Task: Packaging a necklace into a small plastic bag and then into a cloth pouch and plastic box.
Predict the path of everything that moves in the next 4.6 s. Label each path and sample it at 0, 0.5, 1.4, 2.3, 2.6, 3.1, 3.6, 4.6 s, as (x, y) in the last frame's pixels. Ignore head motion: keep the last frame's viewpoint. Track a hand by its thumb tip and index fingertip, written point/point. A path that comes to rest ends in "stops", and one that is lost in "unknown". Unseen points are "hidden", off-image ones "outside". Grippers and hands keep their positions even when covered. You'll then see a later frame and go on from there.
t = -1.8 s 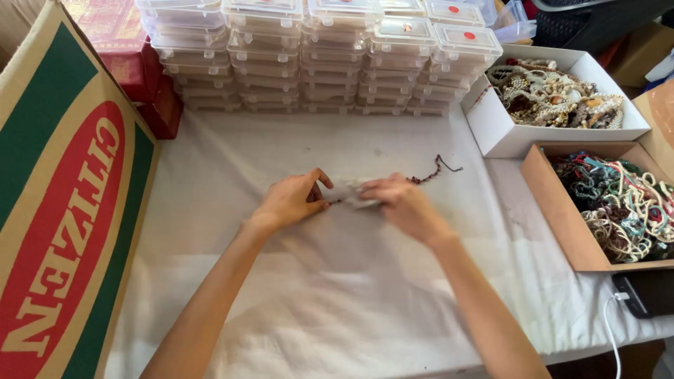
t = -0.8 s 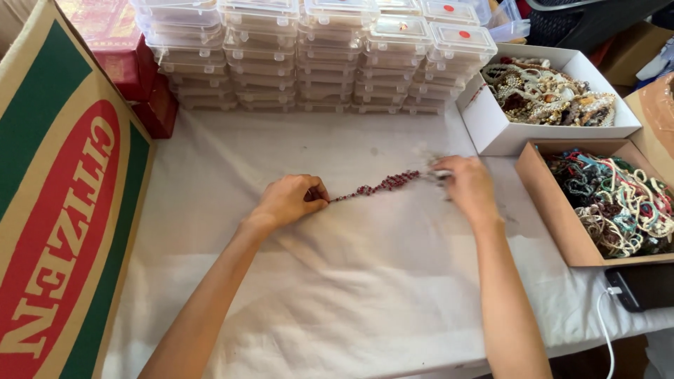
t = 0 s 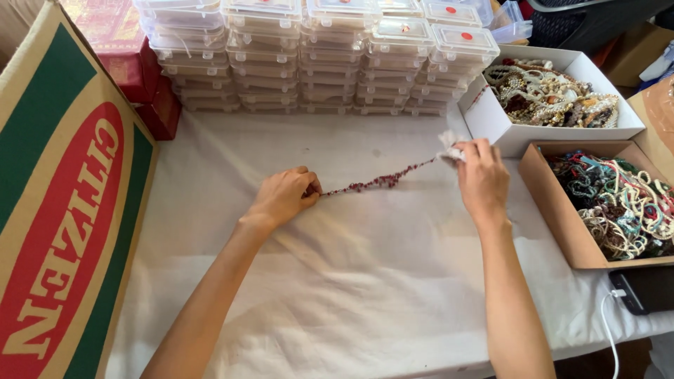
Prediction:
dark red beaded necklace: (385, 180) (387, 183) (390, 181) (365, 189) (395, 180) (380, 186) (349, 191) (342, 192)
white wiping cloth: (451, 148) (416, 151) (335, 201) (481, 171) stops
left hand: (315, 195)/(315, 193) (320, 202)/(321, 200) (317, 203)/(315, 194) (323, 203)/(320, 199) (338, 196)/(329, 196) (342, 203)/(347, 201) (315, 160)/(321, 147) (331, 182)/(339, 164)
right hand: (455, 165)/(454, 153) (432, 164)/(425, 153) (362, 207)/(338, 197) (380, 187)/(381, 169) (349, 210)/(351, 200) (359, 190)/(358, 179) (358, 194)/(355, 176) (352, 190)/(340, 200)

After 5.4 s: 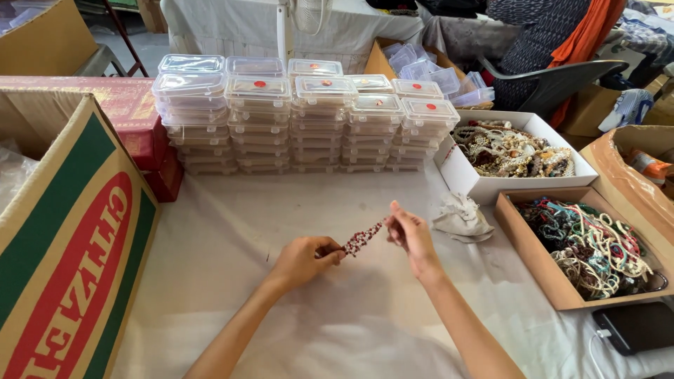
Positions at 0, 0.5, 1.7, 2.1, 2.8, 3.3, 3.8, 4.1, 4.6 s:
dark red beaded necklace: (358, 241) (348, 245) (337, 234) (341, 256) (330, 218) (336, 225) (339, 237) (342, 236) (351, 257)
left hand: (341, 256)/(340, 253) (345, 242)/(349, 246) (342, 251)/(341, 237) (348, 250)/(345, 255) (323, 217)/(332, 211) (334, 240)/(337, 223) (339, 249)/(340, 235) (343, 243)/(343, 234) (351, 255)/(352, 252)
right hand: (393, 208)/(389, 226) (350, 258)/(346, 232) (350, 238)/(355, 250) (361, 229)/(364, 241) (345, 250)/(336, 244) (344, 246)/(346, 243) (345, 246)/(349, 240) (348, 239)/(346, 228) (361, 233)/(336, 234)

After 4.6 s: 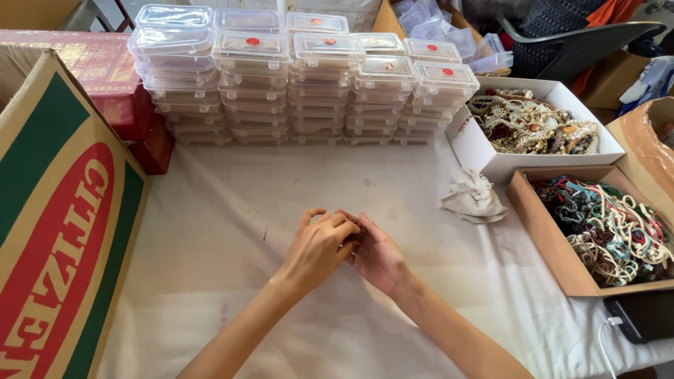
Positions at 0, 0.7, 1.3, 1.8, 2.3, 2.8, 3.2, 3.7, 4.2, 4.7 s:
dark red beaded necklace: (353, 240) (359, 234) (363, 229) (382, 219) (357, 243) (356, 241) (355, 240) stops
left hand: (353, 238)/(354, 235) (359, 249)/(354, 248) (358, 220)/(350, 206) (349, 240)/(348, 235) (358, 229)/(359, 220) (350, 217)/(346, 214) (345, 251)/(346, 220) (351, 245)/(352, 223) (347, 243)/(354, 222) (343, 244)/(351, 221)
right hand: (364, 214)/(337, 214) (360, 218)/(343, 222) (371, 210)/(358, 214) (390, 201)/(376, 201) (364, 219)/(345, 222) (349, 238)/(343, 224) (372, 245)/(356, 208) (365, 247)/(352, 213) (367, 240)/(357, 211) (366, 253)/(355, 211)

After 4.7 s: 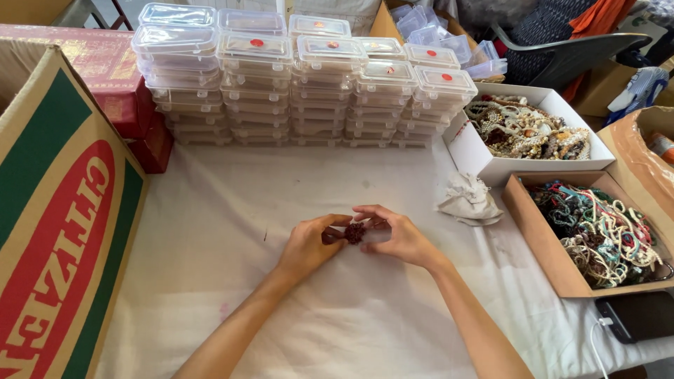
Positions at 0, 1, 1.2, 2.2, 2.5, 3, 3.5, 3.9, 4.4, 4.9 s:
left hand: (342, 241)/(350, 218) (347, 242)/(351, 224) (349, 244)/(350, 220) (342, 238)/(341, 214) (342, 239)/(345, 221) (333, 221)/(334, 212) (338, 232)/(341, 203) (338, 232)/(343, 205) (336, 225)/(338, 203) (334, 223)/(338, 205)
right hand: (365, 249)/(354, 209) (364, 242)/(352, 208) (362, 247)/(352, 207) (357, 243)/(348, 211) (360, 235)/(348, 211) (351, 237)/(344, 226) (361, 240)/(355, 211) (362, 235)/(355, 208) (351, 236)/(346, 219) (351, 236)/(347, 224)

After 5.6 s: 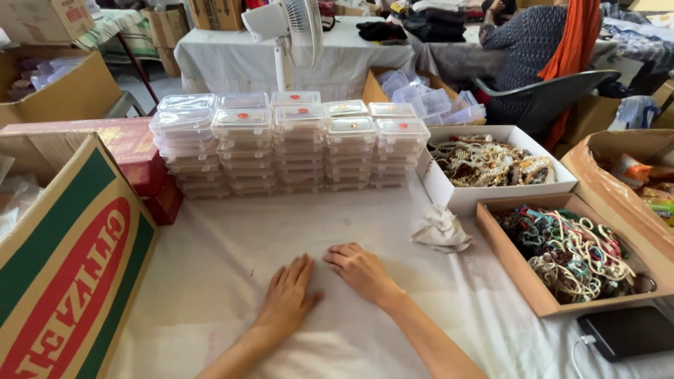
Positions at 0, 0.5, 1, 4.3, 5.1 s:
right hand: (333, 266)/(328, 257) (333, 266)/(329, 259) (330, 265)/(326, 257) (324, 267)/(319, 256) (332, 247)/(328, 248)

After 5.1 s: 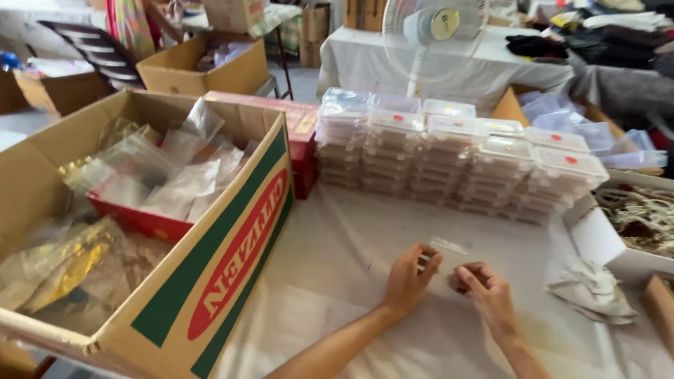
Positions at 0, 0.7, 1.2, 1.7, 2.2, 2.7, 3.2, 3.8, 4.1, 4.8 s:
small clear plastic bag: (444, 255) (442, 263) (450, 266) (451, 276) (445, 268) (434, 261) (443, 272) (453, 272) (452, 273) (465, 267)
left hand: (440, 254)/(433, 255) (447, 266)/(435, 264) (457, 288)/(453, 249) (463, 295)/(460, 248) (458, 283)/(449, 248) (455, 275)/(435, 240) (455, 288)/(452, 252) (456, 272)/(447, 255) (454, 271)/(445, 263) (467, 288)/(459, 258)
right hand: (462, 270)/(454, 268) (461, 267)/(459, 262) (464, 266)/(461, 266) (462, 273)/(463, 276) (470, 266)/(465, 266) (454, 288)/(450, 276) (461, 274)/(462, 270) (454, 278)/(461, 278) (449, 279)/(458, 279) (466, 271)/(469, 275)

